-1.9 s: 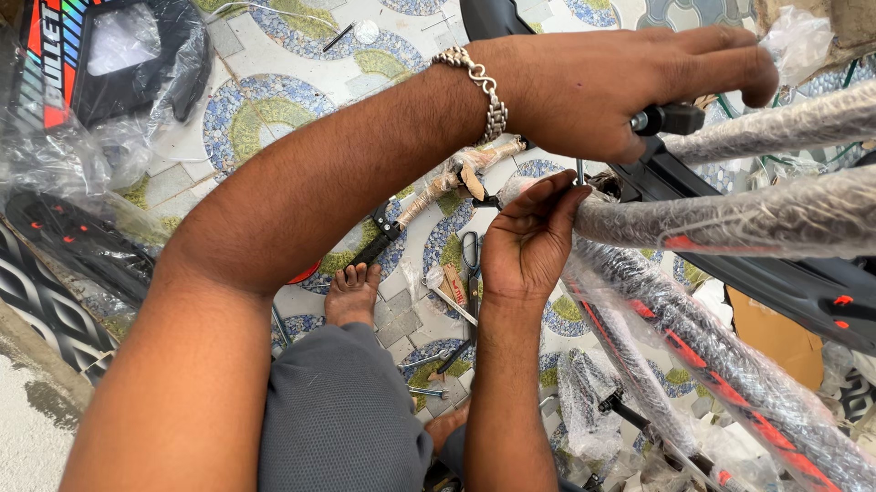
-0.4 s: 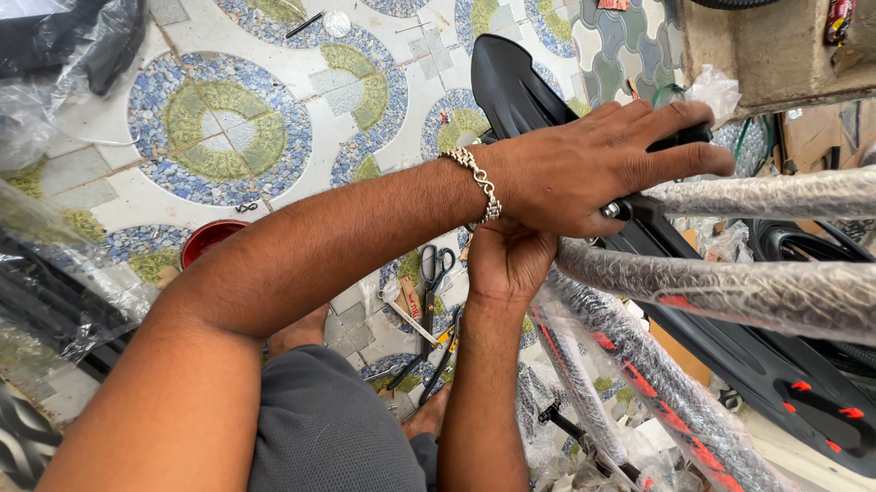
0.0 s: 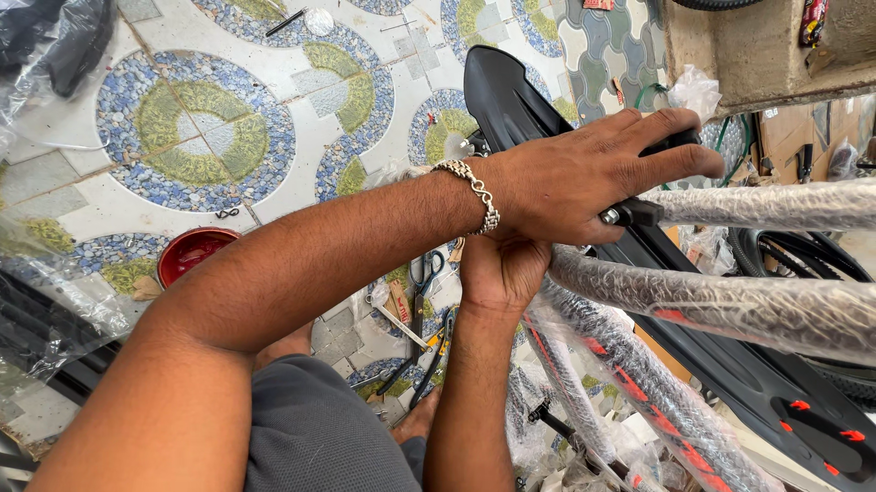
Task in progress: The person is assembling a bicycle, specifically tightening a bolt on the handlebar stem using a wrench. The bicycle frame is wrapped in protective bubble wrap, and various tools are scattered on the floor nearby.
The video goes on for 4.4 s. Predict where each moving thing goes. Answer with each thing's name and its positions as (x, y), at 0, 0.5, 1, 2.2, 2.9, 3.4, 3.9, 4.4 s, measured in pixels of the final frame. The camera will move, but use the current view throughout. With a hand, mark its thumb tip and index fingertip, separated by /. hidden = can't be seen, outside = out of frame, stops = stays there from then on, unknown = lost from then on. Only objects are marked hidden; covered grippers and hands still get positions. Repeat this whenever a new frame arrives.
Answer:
black plastic mudguard with red marks: (650, 260) (617, 276) (649, 276) (651, 287) (642, 251) (646, 279) hidden hidden
left hand: (609, 220)/(716, 160) (597, 201)/(686, 150) (514, 145)/(516, 115) (588, 197)/(652, 117) (611, 106)/(581, 66) (620, 170)/(618, 103) unknown
right hand: (546, 207)/(541, 184) (534, 302)/(533, 277) (692, 323)/(695, 292) (733, 382)/(728, 349) (709, 329)/(721, 300) (720, 354)/(709, 328) (516, 445)/(506, 414) (380, 358)/(381, 351)

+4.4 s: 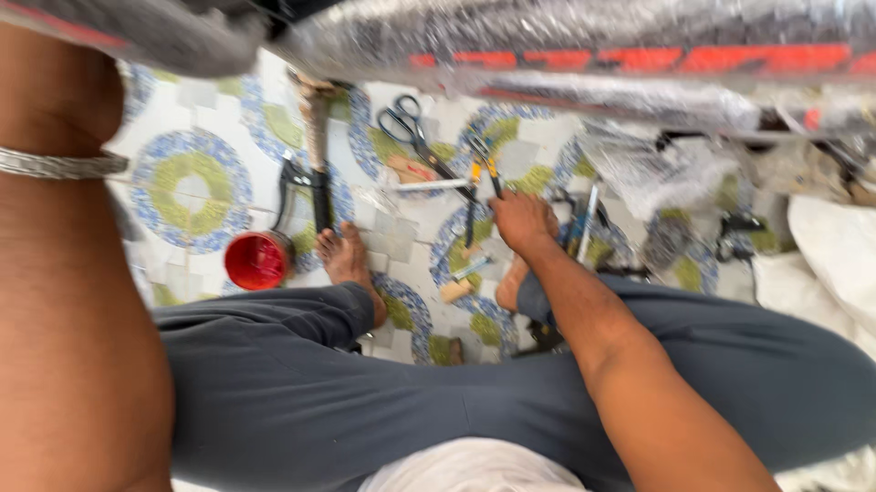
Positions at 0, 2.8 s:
right hand: (500, 218)/(498, 211) (461, 270)/(464, 260)

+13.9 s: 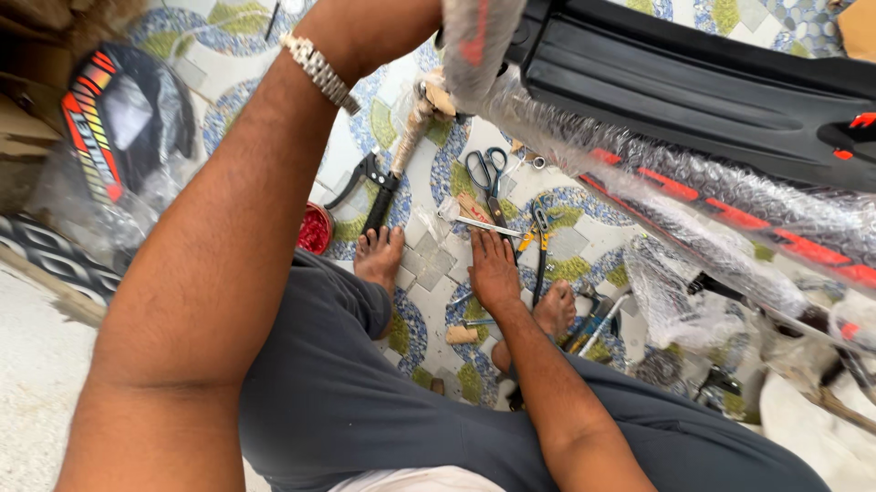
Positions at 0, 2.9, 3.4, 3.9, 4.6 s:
black plastic mudguard with red marks: (671, 89) hidden hidden hidden (611, 94)
right hand: (470, 267)/(475, 230) (429, 248)/(423, 258) (495, 233)/(497, 230) (343, 244)/(348, 240) (368, 245)/(373, 231)

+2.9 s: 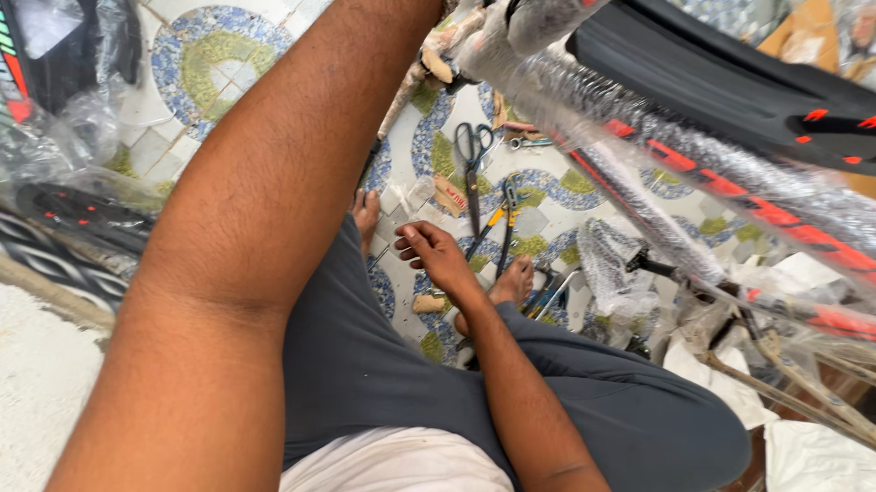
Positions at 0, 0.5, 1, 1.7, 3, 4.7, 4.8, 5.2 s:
black plastic mudguard with red marks: hidden hidden hidden (607, 97) (703, 75) (680, 76) stops
small silver combination spanner: hidden (388, 257) hidden hidden (551, 93) (545, 150) (560, 156) (527, 93)
right hand: (410, 225)/(397, 235) (454, 217)/(454, 214) (295, 218)/(298, 214) (320, 221)/(324, 206) (526, 114)/(567, 79) (547, 98)/(545, 79) (558, 97)/(561, 75) (510, 90)/(559, 56)

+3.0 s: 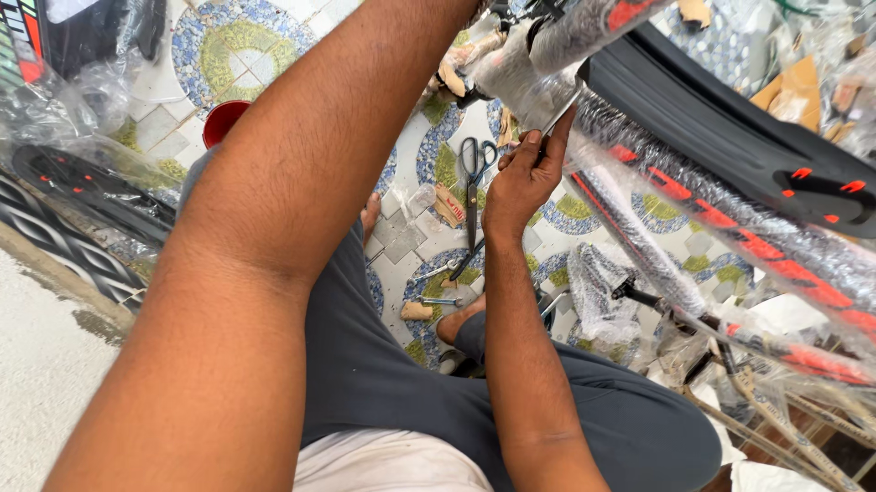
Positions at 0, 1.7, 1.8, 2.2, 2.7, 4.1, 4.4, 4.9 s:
black plastic mudguard with red marks: (691, 116) (672, 115) (671, 115) (670, 115) (672, 114) (674, 109) (707, 75) (679, 88)
small silver combination spanner: (558, 116) (549, 168) (562, 174) (538, 114) (526, 104) (508, 120) (554, 140) (500, 109)
right hand: (535, 133)/(574, 105) (556, 119)/(554, 104) (567, 119)/(568, 102) (523, 109)/(571, 83) (510, 101)/(563, 69) (504, 105)/(554, 72) (546, 92)/(549, 74) (494, 100)/(545, 63)

